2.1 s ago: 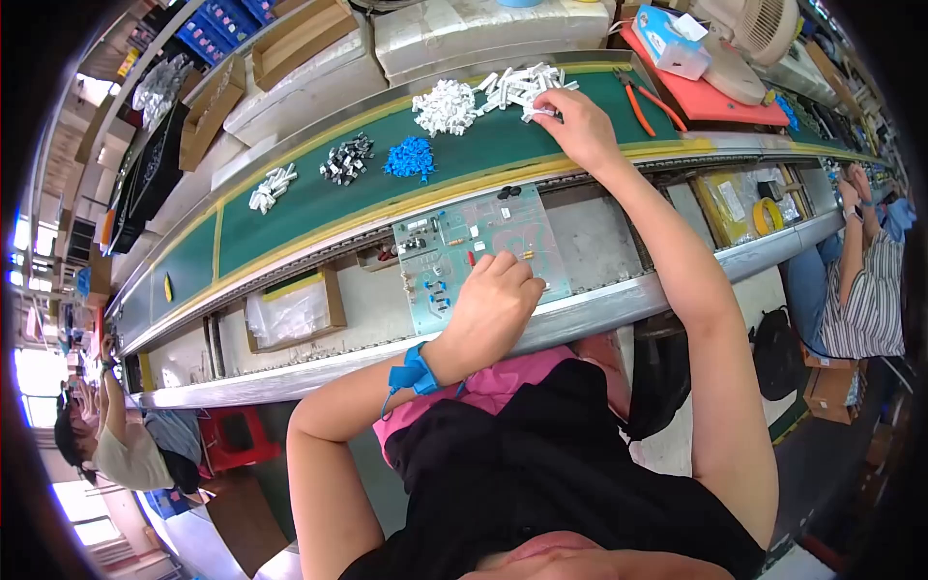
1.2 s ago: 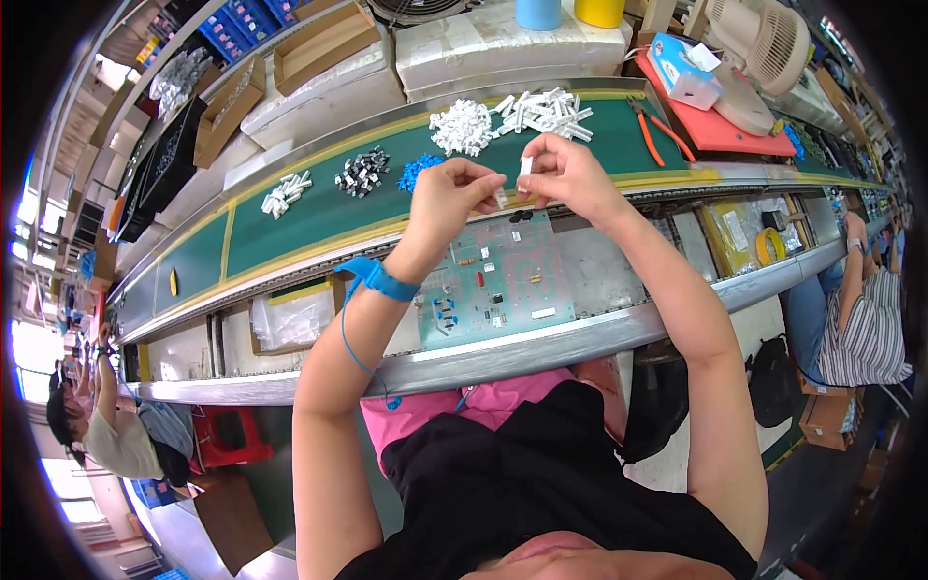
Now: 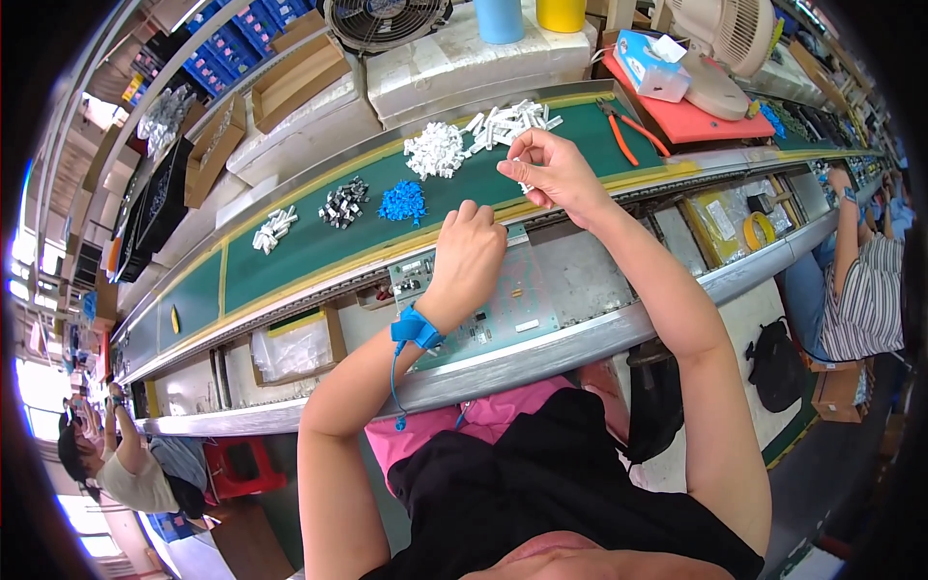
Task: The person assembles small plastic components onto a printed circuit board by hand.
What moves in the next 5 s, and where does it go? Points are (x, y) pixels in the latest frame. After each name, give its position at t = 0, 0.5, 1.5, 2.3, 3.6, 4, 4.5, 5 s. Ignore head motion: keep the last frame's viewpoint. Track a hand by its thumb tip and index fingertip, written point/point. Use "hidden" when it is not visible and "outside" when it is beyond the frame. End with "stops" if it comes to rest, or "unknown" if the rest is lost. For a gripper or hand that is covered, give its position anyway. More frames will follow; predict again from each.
green circuit board: (481, 297) (481, 297) (481, 297) (490, 287) (705, 223) stops
long white connector: (523, 180) (501, 205) (492, 250) (519, 242) hidden hidden hidden hidden
left hand: (497, 246)/(492, 245) (474, 230)/(467, 226) (381, 244)/(378, 235) (343, 219)/(340, 214) (390, 214)/(389, 209) (386, 214)/(388, 215) stops
right hand: (499, 167)/(513, 164) (505, 205)/(499, 194) (514, 255)/(504, 246) (449, 396)/(428, 367) (451, 210)/(450, 208) (449, 193)/(441, 184) (455, 178)/(448, 174) (453, 183)/(448, 179)

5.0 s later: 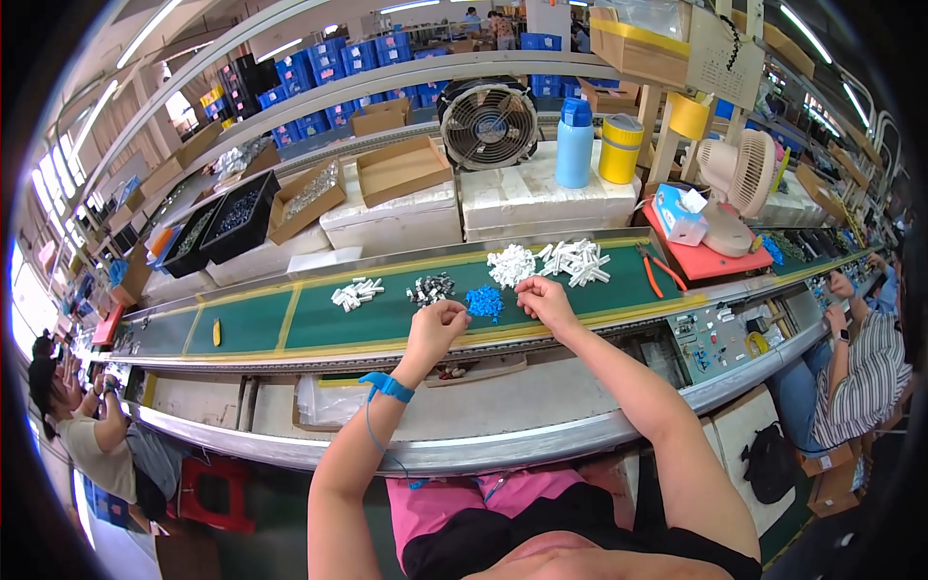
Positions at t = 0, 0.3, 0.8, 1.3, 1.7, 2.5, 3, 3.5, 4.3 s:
left hand: (463, 314)/(462, 313) (459, 324)/(460, 322) stops

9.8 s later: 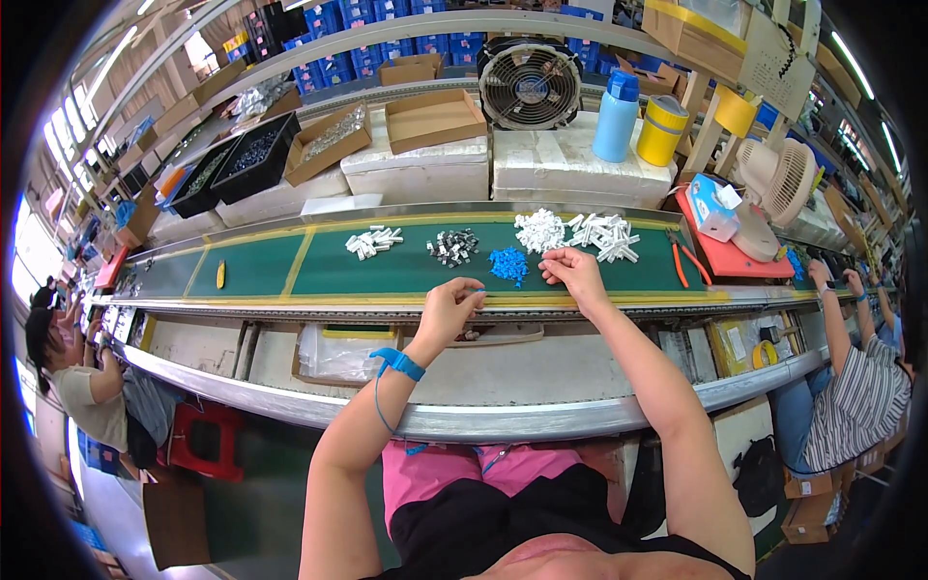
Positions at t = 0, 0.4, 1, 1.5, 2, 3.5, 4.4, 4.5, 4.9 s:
green circuit board: hidden hidden (167, 336) (190, 339) (199, 343) (550, 358) stops
small blue component: (481, 291) (482, 291) hidden hidden hidden (507, 370) stops
small blue component: hidden hidden hidden hidden hidden (546, 290) (540, 308) (535, 316) hidden
left hand: (482, 294)/(480, 288) (483, 293)/(481, 288) (307, 281)/(303, 277) (185, 356)/(182, 356) (188, 358)/(185, 359) (501, 373)/(503, 362) (504, 373)/(510, 357) (506, 371)/(513, 352) (447, 254)/(441, 243)
right hand: (545, 262)/(542, 257) (546, 263)/(542, 259) (556, 262)/(553, 257) (560, 262)/(558, 257) (554, 264)/(552, 260) (549, 288)/(544, 284) (543, 312)/(539, 308) (539, 323)/(535, 318) (533, 360)/(530, 358)

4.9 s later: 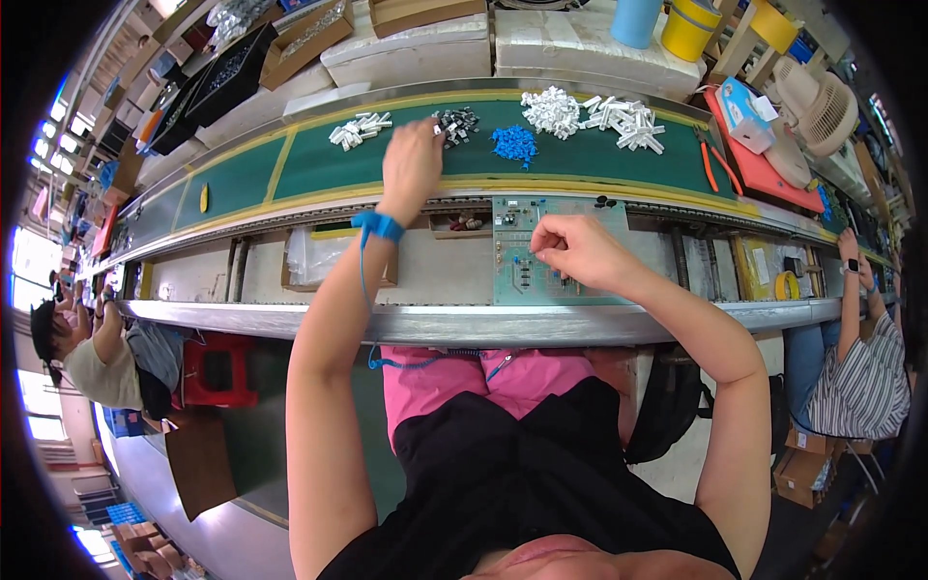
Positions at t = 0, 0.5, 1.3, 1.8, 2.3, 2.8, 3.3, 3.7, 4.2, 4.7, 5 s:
small black capacitor: hidden hidden (470, 163) (465, 177) (478, 193) (512, 235) (514, 221) hidden hidden hidden hidden
small black capacitor: hidden hidden hidden hidden hidden hidden (511, 157) (538, 193) (535, 210) stops
left hand: (445, 136)/(438, 124) (448, 120)/(441, 119) (466, 160)/(467, 160) (462, 177)/(463, 177) (471, 202)/(474, 190) (509, 242)/(509, 232) (513, 228)/(515, 219) stops
right hand: (545, 254)/(541, 252) (547, 260)/(542, 254) (543, 265)/(543, 254) (543, 264)/(542, 253) (507, 194)/(508, 189) (463, 136)/(462, 128) (517, 163)/(514, 159) (540, 193)/(538, 186) (542, 213)/(539, 207) stops

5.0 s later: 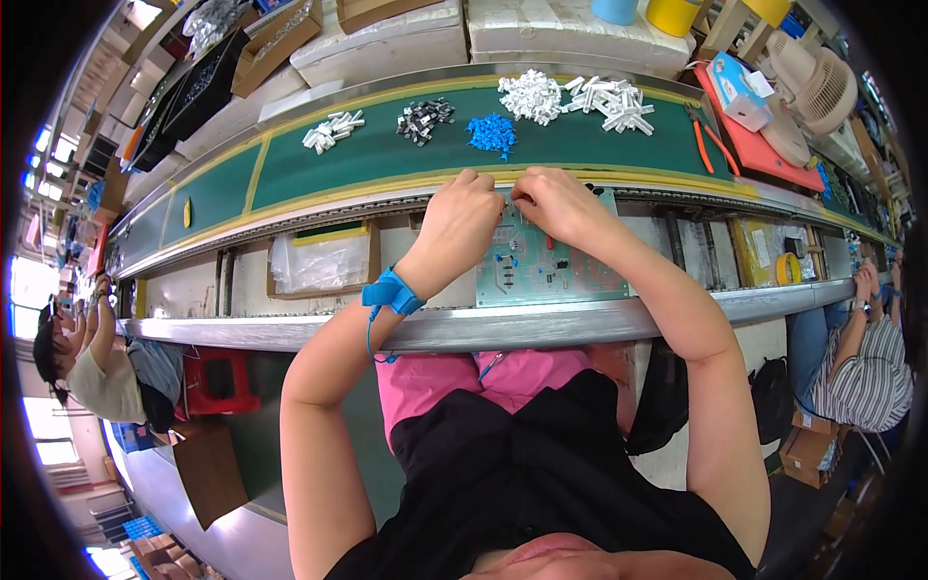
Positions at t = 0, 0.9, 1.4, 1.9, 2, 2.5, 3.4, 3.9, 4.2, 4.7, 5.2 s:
small blue component: hidden (507, 163) (504, 172) (513, 270) (512, 271) (513, 270) (518, 263) stops
small blue component: hidden hidden hidden hidden hidden (499, 164) (501, 266) stops
small white connector: hidden hidden hidden hidden hidden hidden hidden (555, 133) (565, 157) (557, 219) (557, 219)
small white connector: hidden hidden hidden hidden hidden hidden (541, 127) (544, 130) (544, 130) (546, 147) (548, 166)
left hand: (490, 218)/(495, 211) (493, 200)/(493, 190) (476, 144)/(475, 140) (470, 150)/(473, 150) (471, 150)/(474, 148) (497, 172)/(493, 162) (491, 274)/(491, 263) (496, 277)/(498, 264) (510, 235)/(510, 220) (537, 139)/(540, 138) (541, 170)/(536, 165)
right hand: (523, 204)/(524, 202) (518, 168)/(510, 163) (518, 173)/(509, 168) (532, 274)/(525, 268) (534, 275)/(525, 268) (529, 276)/(525, 267) (541, 126)/(550, 120) (557, 140)/(560, 134) (567, 159)/(566, 151) (567, 221)/(563, 215) (554, 159)/(551, 152)

